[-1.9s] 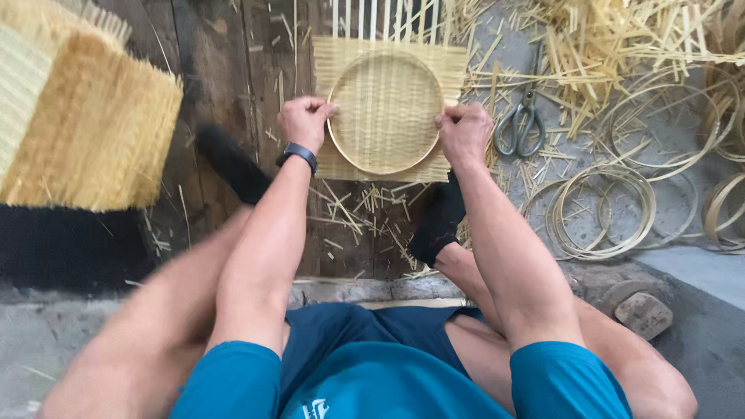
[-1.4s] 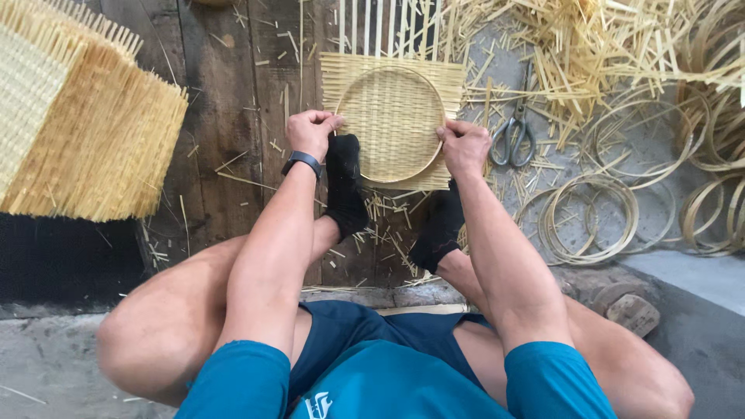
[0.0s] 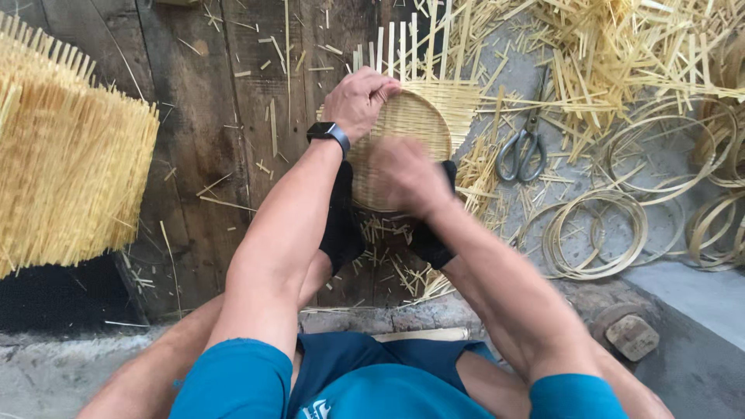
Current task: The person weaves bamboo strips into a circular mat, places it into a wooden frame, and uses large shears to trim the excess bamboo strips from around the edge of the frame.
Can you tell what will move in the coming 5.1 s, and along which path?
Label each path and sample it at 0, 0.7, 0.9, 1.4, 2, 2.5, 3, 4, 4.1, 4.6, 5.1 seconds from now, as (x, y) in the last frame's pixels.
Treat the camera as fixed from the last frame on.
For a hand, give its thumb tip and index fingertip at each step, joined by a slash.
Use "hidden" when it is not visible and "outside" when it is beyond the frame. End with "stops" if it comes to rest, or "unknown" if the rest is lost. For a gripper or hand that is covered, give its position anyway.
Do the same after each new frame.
woven bamboo mat: (396, 145) (391, 156) (398, 156) (388, 175) (393, 143) (392, 164) (398, 165) (388, 168) stops
thin bamboo hoop: (390, 149) (388, 155) (394, 156) (388, 176) (392, 143) (391, 164) (397, 165) (389, 170) stops
round wooden mold with handle: hidden hidden hidden (388, 174) (394, 143) (394, 164) (399, 165) (390, 169) stops
large metal shears: (527, 135) (527, 135) (527, 135) (525, 153) (510, 177) (459, 189) (452, 156) (449, 157) (454, 157) (453, 157) (442, 148)
left hand: (397, 89)/(395, 89) (391, 90)/(380, 97) (412, 133)/(404, 97) (377, 234)/(396, 223) (405, 195)/(406, 130) (422, 185)/(388, 128) (420, 192)/(396, 132) (399, 198)/(397, 134) (393, 198)/(403, 135) (385, 206)/(421, 158) (410, 202)/(410, 152)
right hand: (376, 180)/(372, 145) (471, 92)/(464, 82) (615, 159)/(606, 148) (501, 186)/(527, 174) (500, 205)/(516, 189) (457, 207)/(481, 193) (465, 168)/(490, 161) (464, 170)/(482, 167) (478, 171)/(490, 167) (467, 173)/(490, 160) (459, 168)/(481, 156)

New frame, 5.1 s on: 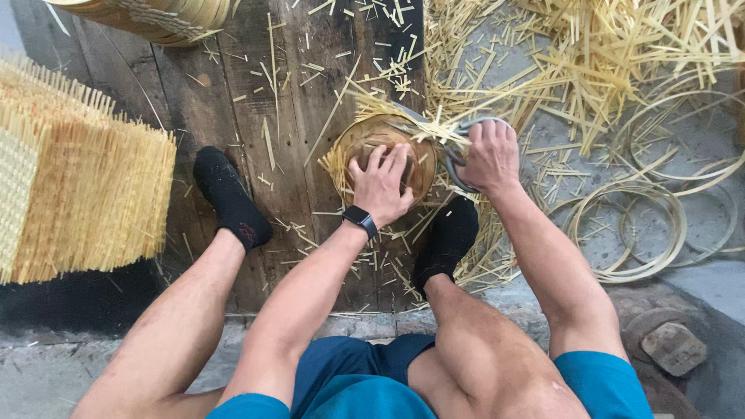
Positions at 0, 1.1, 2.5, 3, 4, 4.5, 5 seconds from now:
woven bamboo mat: (382, 161) (375, 164) (380, 165) (378, 170) (386, 175) stops
thin bamboo hoop: (384, 162) (376, 165) (380, 165) (378, 170) (386, 175) stops
round wooden mold with handle: (385, 162) (378, 165) (382, 166) (379, 171) (386, 176) stops
large metal shears: (445, 135) (436, 139) (438, 134) (436, 141) (525, 125) stops
left hand: (407, 189)/(401, 140) (388, 201)/(401, 192) (411, 181)/(391, 139) (408, 197)/(409, 149) (377, 116)/(369, 121) (378, 115)/(371, 112) (347, 165)/(343, 160)
right hand: (458, 152)/(480, 138) (463, 147)/(472, 134) (456, 156)/(471, 135) (451, 160)/(469, 135) (440, 169)/(443, 162) (430, 161)/(434, 163) (436, 176)/(436, 176)

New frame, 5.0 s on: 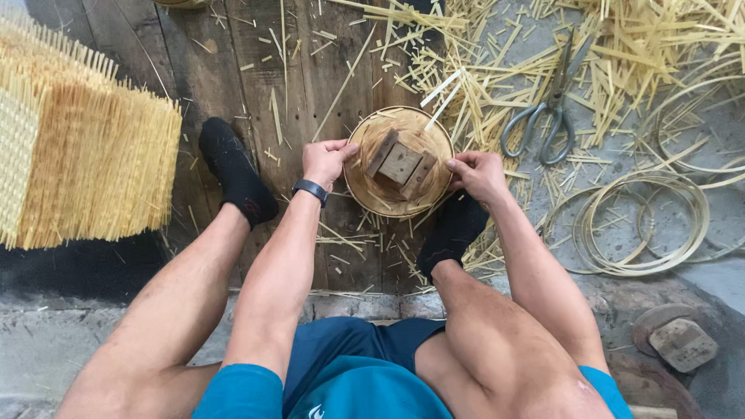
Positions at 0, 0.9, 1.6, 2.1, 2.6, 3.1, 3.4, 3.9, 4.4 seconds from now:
woven bamboo mat: (398, 161) (391, 142) (394, 148) (382, 121) (427, 138) (302, 114) (319, 128) (346, 116) (372, 120)
thin bamboo hoop: (398, 161) (391, 142) (394, 148) (385, 124) (427, 138) (302, 114) (319, 128) (346, 116) (372, 120)
round wooden mold with handle: (398, 162) (392, 143) (396, 151) (402, 146) (437, 174) (405, 168) (327, 206) stops
left hand: (356, 147)/(352, 141) (371, 114)/(360, 83) (409, 120)/(393, 80) (364, 148)/(354, 138) (401, 162)/(395, 126) (223, 98)/(253, 90) (254, 118)/(277, 109) (293, 137)/(303, 128) (347, 165)/(329, 147)
right hand: (449, 162)/(448, 162) (430, 173)/(432, 170) (429, 172)/(433, 168) (438, 125)/(429, 133) (447, 155)/(425, 144) (431, 171)/(427, 147) (478, 162)/(456, 154) (426, 168)/(423, 145) (443, 182)/(443, 171)

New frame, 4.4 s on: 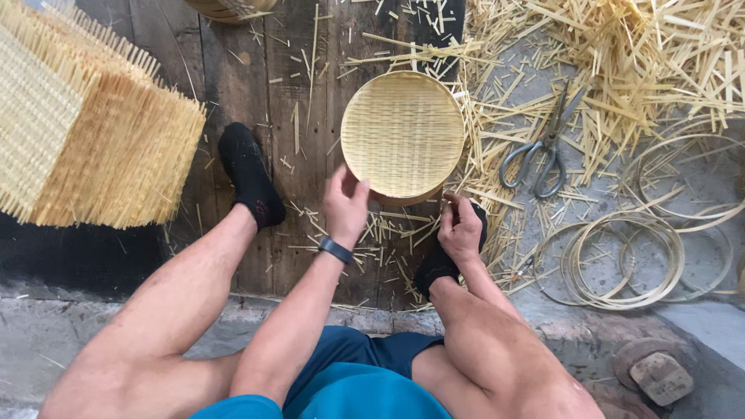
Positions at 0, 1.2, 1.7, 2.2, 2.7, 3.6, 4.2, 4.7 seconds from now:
woven bamboo mat: (403, 134) outside outside outside stops
thin bamboo hoop: (403, 134) outside outside outside stops
woven bamboo mat: (33, 114) (33, 114) (33, 114) (10, 116) (18, 102) (35, 99) (64, 90) (92, 102)
left hand: (364, 180)/(349, 163) outside outside (139, 153)/(23, 92) (81, 152)/(74, 157) (97, 167)/(58, 149) (142, 155)/(127, 145) (86, 171)/(76, 175)
right hand: (447, 206)/(448, 197) (458, 209)/(456, 203) (458, 210)/(455, 203) (462, 199)/(460, 192) (468, 192)/(467, 190) (466, 188)/(466, 184) stops

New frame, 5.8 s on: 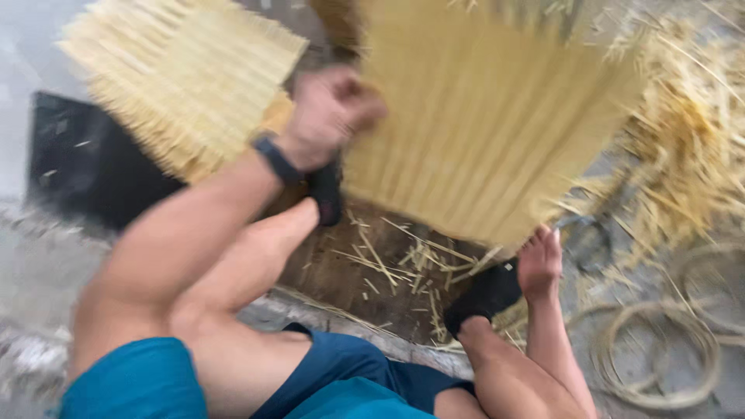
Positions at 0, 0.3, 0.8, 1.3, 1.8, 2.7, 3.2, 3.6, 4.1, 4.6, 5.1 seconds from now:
woven bamboo mat: (483, 116) (477, 194) (476, 186) (488, 177) (482, 189) stops
thin bamboo hoop: hidden hidden hidden hidden (655, 368) (514, 233) (492, 272) (489, 274) (515, 253) (485, 216) (467, 196)
left hand: (361, 113)/(368, 104) (421, 176)/(416, 169) (424, 179)/(415, 151) (441, 233)/(473, 204) (437, 234)/(466, 206) (498, 161)/(495, 171) (497, 169)/(493, 217) (491, 169)/(469, 212) (492, 176)/(487, 199) (448, 157)/(444, 172) (424, 175)/(425, 159)
right hand: (543, 236)/(533, 224) (509, 225)/(515, 213) (506, 217)/(518, 209) (515, 212)/(531, 206) (632, 306)/(648, 304) (528, 316)/(518, 289) (500, 225)/(504, 214) (490, 212)/(496, 203) (608, 224)/(579, 227) (563, 210)/(549, 231) (516, 214)/(527, 208)

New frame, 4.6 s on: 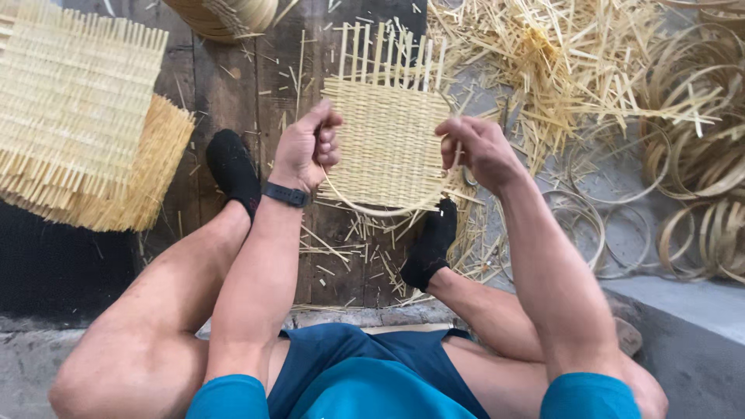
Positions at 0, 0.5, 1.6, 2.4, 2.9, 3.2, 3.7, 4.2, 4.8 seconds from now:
large metal shears: (489, 147) (489, 147) (489, 147) (489, 147) (489, 147) (489, 147) (489, 147) (489, 147) (482, 176)
woven bamboo mat: (385, 140) (385, 140) (385, 140) (385, 140) (385, 113) (378, 129) (378, 138) (365, 148) (354, 143)
thin bamboo hoop: (387, 151) (372, 145) (375, 142) (372, 139) (379, 134) (378, 142) (375, 145) (362, 153) (353, 150)
left hand: (332, 106)/(334, 123) (325, 140)/(320, 124) (327, 139)/(318, 136) (332, 123)/(325, 111) (377, 85)/(377, 82) (382, 89)/(373, 99) (383, 104)/(373, 97) (353, 190)/(367, 187) (370, 167)/(363, 120)
right hand: (448, 121)/(445, 145) (420, 145)/(426, 138) (422, 144)/(429, 139) (377, 163)/(393, 125) (353, 179)/(353, 144) (395, 96)/(396, 88) (453, 90)/(442, 88) (491, 181)/(494, 178) (475, 194)/(480, 191)

